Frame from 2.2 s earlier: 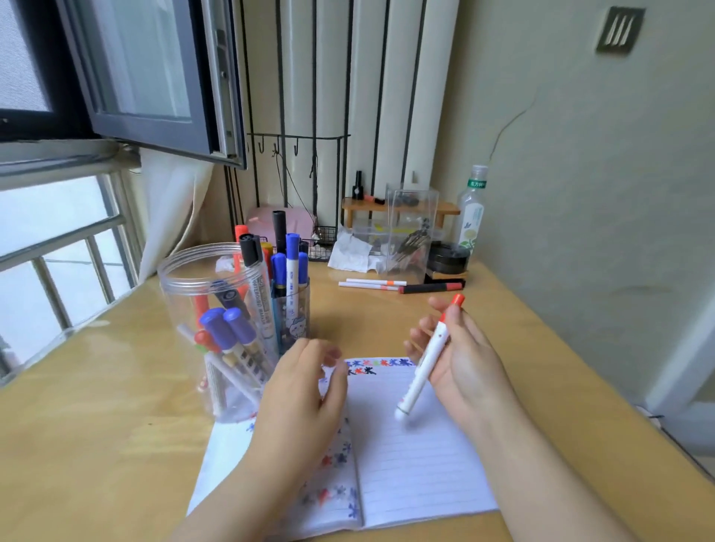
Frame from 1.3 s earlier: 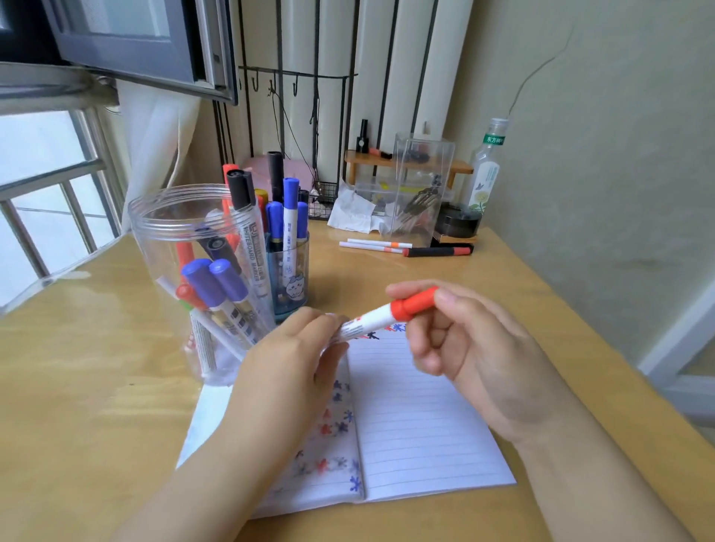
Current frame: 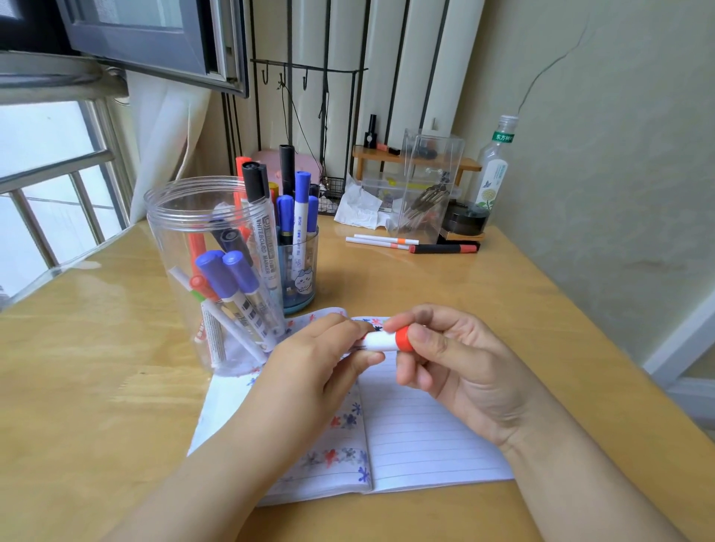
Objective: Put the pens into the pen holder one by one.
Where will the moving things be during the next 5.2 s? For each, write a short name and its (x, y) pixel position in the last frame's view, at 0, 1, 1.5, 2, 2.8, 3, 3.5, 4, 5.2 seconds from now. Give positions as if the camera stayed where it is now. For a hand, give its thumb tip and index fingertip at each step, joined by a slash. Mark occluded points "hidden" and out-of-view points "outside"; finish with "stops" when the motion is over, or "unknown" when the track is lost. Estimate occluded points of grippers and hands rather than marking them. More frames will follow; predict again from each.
thick white marker with red top: (378, 341) (472, 313) (439, 299) (443, 302) (432, 305) (437, 302) (436, 303) (388, 298) (408, 329)
left hand: (379, 344)/(373, 343) (381, 380)/(378, 370) (392, 397)/(385, 402) (397, 405)/(392, 410) (398, 405)/(393, 408) (398, 405)/(394, 410) (398, 403)/(397, 407) (354, 304)/(360, 285) (368, 342)/(368, 331)
right hand: (421, 334)/(385, 330) (428, 308)/(444, 318) (398, 305)/(409, 311) (401, 302)/(416, 313) (398, 314)/(413, 318) (402, 311)/(417, 316) (402, 316)/(417, 320) (330, 326)/(347, 349) (478, 295)/(417, 320)

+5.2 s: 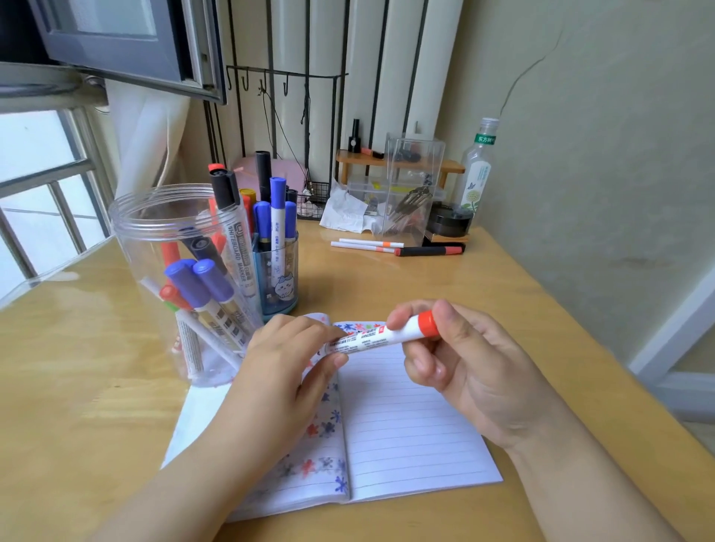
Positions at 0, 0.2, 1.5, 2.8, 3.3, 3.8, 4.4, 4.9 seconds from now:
thick white marker with red top: (385, 334) (395, 327) (196, 223) (209, 223) stops
thin white pen with orange band: (371, 242) (371, 242) hidden (374, 239) (410, 277) (372, 359) (419, 345) (426, 337)
left hand: (343, 349)/(346, 337) (342, 347)/(345, 337) (172, 326)/(175, 326) (347, 303)/(351, 297) (360, 271)/(358, 266) (355, 351)/(344, 365) (335, 330)/(327, 343) (355, 358)/(345, 366)
right hand: (442, 299)/(386, 325) (485, 277)/(375, 315) (155, 147)/(177, 152) (387, 237)/(392, 236) (392, 281)/(390, 276) (364, 360)/(362, 366) (383, 338)/(368, 340) (412, 322)/(393, 314)

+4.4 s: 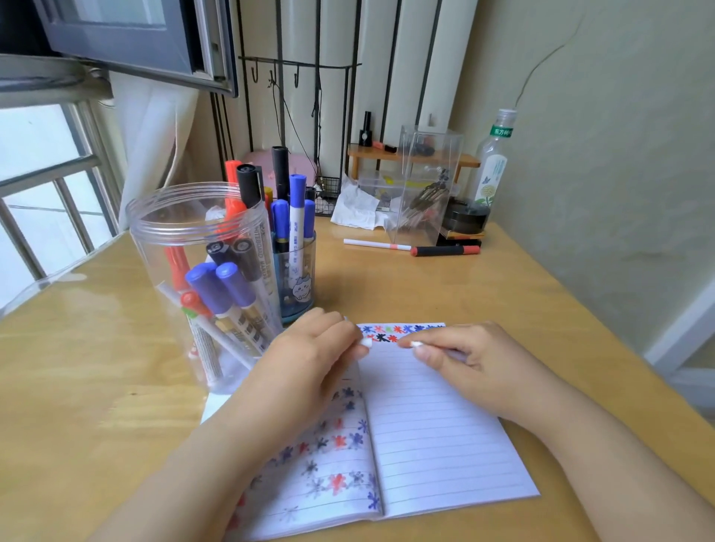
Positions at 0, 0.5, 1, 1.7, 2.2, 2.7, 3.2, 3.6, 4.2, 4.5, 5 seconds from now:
thin white pen with orange band: (449, 352) (457, 342) (449, 297) (449, 305) (448, 305) (462, 298) (440, 290) (432, 296) (405, 309) (378, 309) (282, 70)
left hand: (363, 337)/(352, 349) (382, 365)/(370, 373) (396, 382)/(384, 391) (394, 379)/(381, 394) (396, 378)/(380, 393) (391, 370)/(386, 376) (356, 330)/(359, 344) (358, 331)/(362, 348) (355, 328)/(350, 347) (343, 314)/(335, 333) (219, 303)/(214, 302)
right hand: (409, 343)/(393, 345) (439, 326)/(419, 317) (405, 309)/(420, 320) (413, 318)/(432, 328) (409, 316)/(429, 327) (413, 302)/(432, 316) (398, 289)/(416, 300) (391, 297)/(406, 307) (370, 304)/(386, 317) (382, 312)/(399, 315) (290, 34)/(270, 33)

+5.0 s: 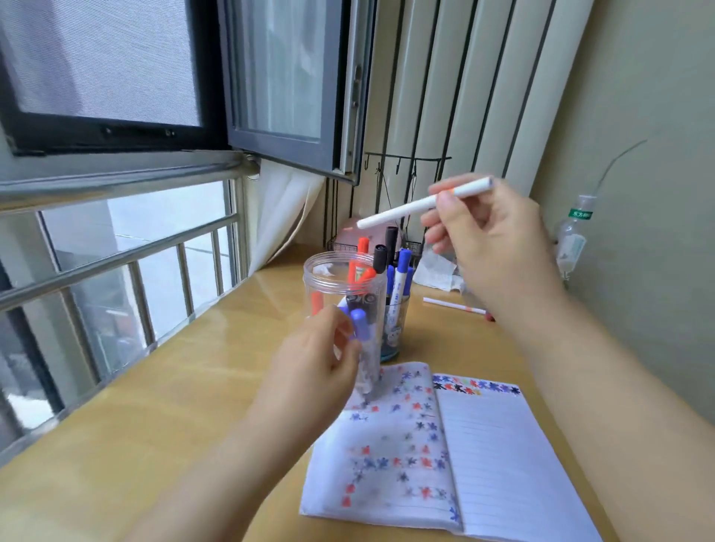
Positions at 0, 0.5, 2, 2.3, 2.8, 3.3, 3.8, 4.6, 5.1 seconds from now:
thin white pen with orange band: (425, 203) (312, 344) stops
thin white pen with pink band: (455, 306) hidden (447, 303) (511, 323) (506, 394) (494, 406) (555, 402) (527, 366) (523, 369)
left hand: (358, 338)/(358, 336) (341, 369)/(342, 359) (446, 348)/(447, 343) (473, 340)/(462, 342) (467, 387)/(454, 404) (470, 404)/(453, 418) (480, 399)/(460, 416) (480, 419)/(469, 430) (482, 420)/(471, 430)
right hand: (437, 192)/(430, 196) (340, 248)/(346, 246) (460, 307)/(464, 309) (475, 339)/(469, 345) (498, 384)/(497, 380) (471, 406)/(456, 408) (539, 381)/(520, 379) (492, 371)/(502, 383) (491, 375)/(506, 389)

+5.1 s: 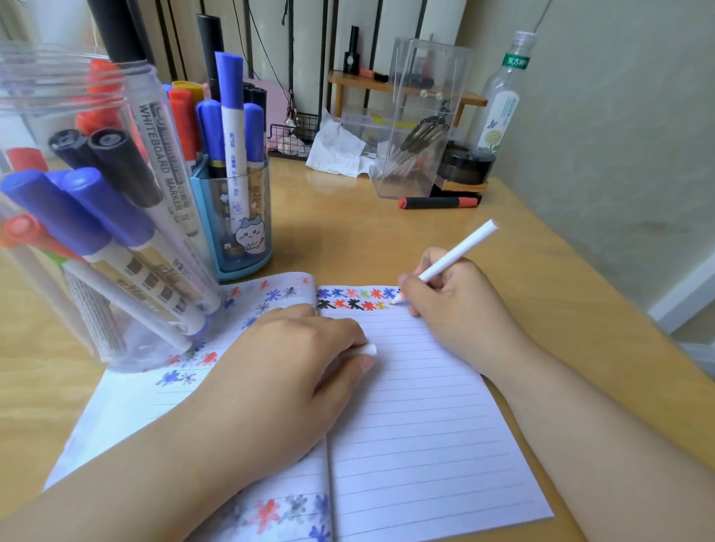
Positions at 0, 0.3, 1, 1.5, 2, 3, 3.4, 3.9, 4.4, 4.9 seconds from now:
thin white pen with pink band: (446, 262) (444, 262) (451, 259) (469, 246) (441, 255) (360, 277) outside (68, 162) (48, 276) (48, 276)
left hand: (380, 352)/(367, 364) (377, 353)/(368, 364) (376, 353)/(364, 368) (346, 307)/(335, 335) (334, 299)/(338, 314) (313, 269)/(306, 289) (100, 265)/(98, 272) outside (258, 270)/(267, 262) (364, 239)/(363, 239)
right hand: (401, 276)/(422, 293) (398, 277)/(420, 293) (410, 279)/(431, 290) (417, 235)/(425, 248) (376, 253)/(411, 269) (354, 298)/(344, 265) outside outside (385, 190)/(381, 183) (466, 214)/(459, 193)

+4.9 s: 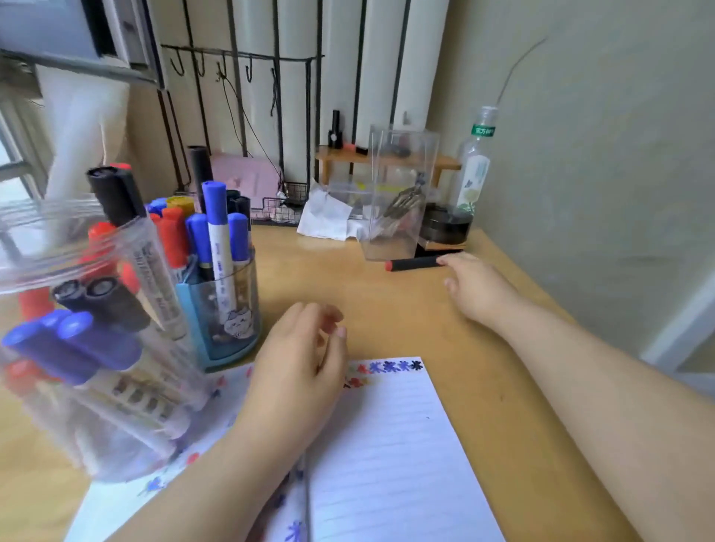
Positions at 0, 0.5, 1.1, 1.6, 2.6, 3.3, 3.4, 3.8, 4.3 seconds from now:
black marker with red ends: (422, 263) (403, 275) (383, 345) (400, 423) (460, 409) (465, 357) (464, 357) (444, 346) (447, 346)
left hand: (342, 328)/(342, 323) (336, 338)/(340, 331) (346, 359)/(334, 372) (341, 453)/(331, 448) (334, 457)/(336, 454) (360, 502)/(368, 446) (359, 505)/(370, 445) (361, 490)/(364, 447) (363, 489)/(366, 446)
right hand: (446, 277)/(438, 257) (390, 271)/(384, 262) (414, 321)/(419, 309) (344, 442)/(355, 442) (433, 352)/(414, 336) (405, 354)/(427, 373) (408, 354)/(429, 373) (395, 351)/(418, 367) (404, 356)/(429, 367)

